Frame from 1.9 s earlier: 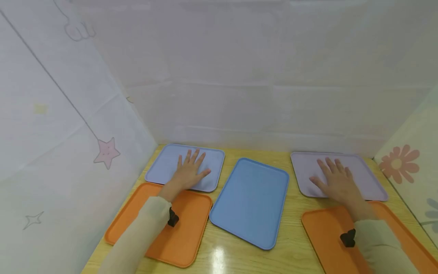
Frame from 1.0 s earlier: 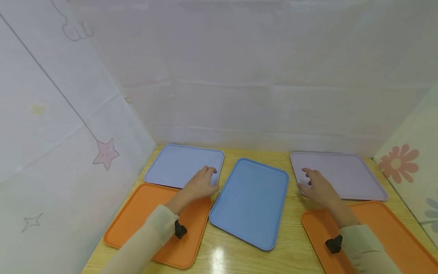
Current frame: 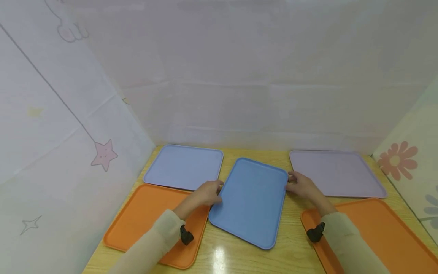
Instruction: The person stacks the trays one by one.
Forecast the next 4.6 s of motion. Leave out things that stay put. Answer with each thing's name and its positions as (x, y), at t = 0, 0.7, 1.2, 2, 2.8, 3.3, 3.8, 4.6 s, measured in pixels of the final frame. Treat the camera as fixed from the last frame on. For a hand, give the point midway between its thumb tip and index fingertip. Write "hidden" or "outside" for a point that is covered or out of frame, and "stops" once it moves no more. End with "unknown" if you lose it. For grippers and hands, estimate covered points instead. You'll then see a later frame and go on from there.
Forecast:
orange tray: (160, 225) (160, 225) (160, 225) (160, 225) (160, 225) (161, 225) (166, 227) (174, 213)
left hand: (216, 192) (218, 205) (215, 202) (148, 191) (138, 192) (132, 195) (130, 194) (132, 186)

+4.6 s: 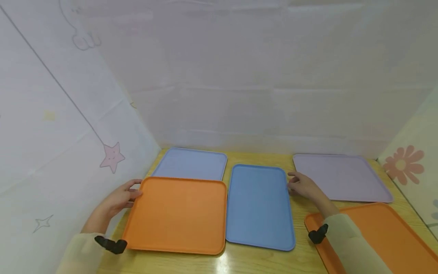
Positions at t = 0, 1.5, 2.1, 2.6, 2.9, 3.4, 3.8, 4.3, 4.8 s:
orange tray: (178, 214) (246, 177) (254, 178) (253, 188) (254, 199) (256, 201) stops
left hand: (138, 187) (196, 182) (206, 188) (210, 184) (216, 184) (220, 186) (222, 186) (223, 186) (226, 188)
right hand: (282, 180) (268, 187) (278, 185) (282, 186) (283, 189) stops

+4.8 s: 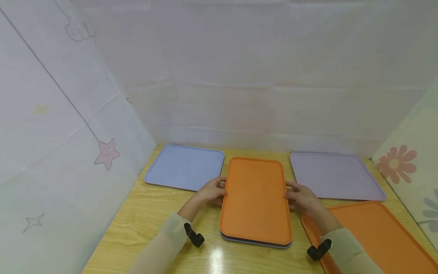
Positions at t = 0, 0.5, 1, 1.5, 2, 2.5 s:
left hand: (223, 186) (223, 188) (222, 190) (222, 192) (221, 197) (221, 198)
right hand: (279, 189) (279, 191) (279, 193) (292, 188) (326, 194) (360, 203)

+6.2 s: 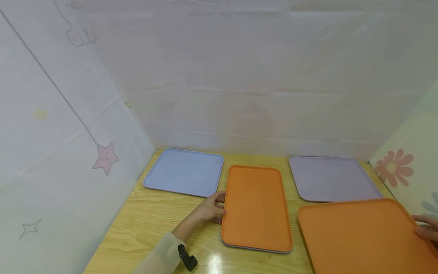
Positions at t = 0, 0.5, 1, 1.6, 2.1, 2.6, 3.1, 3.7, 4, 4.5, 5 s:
orange tray: hidden hidden (295, 194) (270, 186) (266, 181) (259, 180) (259, 187) (260, 202) stops
left hand: (221, 202) (221, 202) (227, 194) (233, 186) (228, 179) (221, 176) (219, 178) (223, 182) (223, 185) stops

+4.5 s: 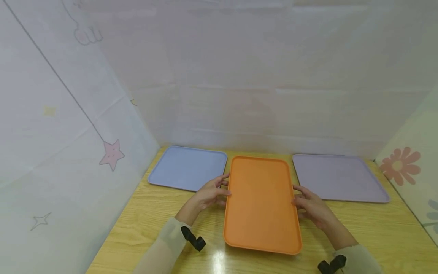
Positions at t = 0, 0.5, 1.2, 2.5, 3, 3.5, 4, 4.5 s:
left hand: (225, 183) (227, 183) (227, 183) (226, 191) (220, 187) (185, 169) (168, 160) (160, 162)

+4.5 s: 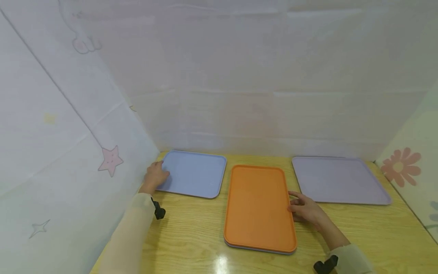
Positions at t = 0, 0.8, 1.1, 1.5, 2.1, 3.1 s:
left hand: (159, 166) (154, 172) (149, 179) (146, 179) (141, 172) unknown

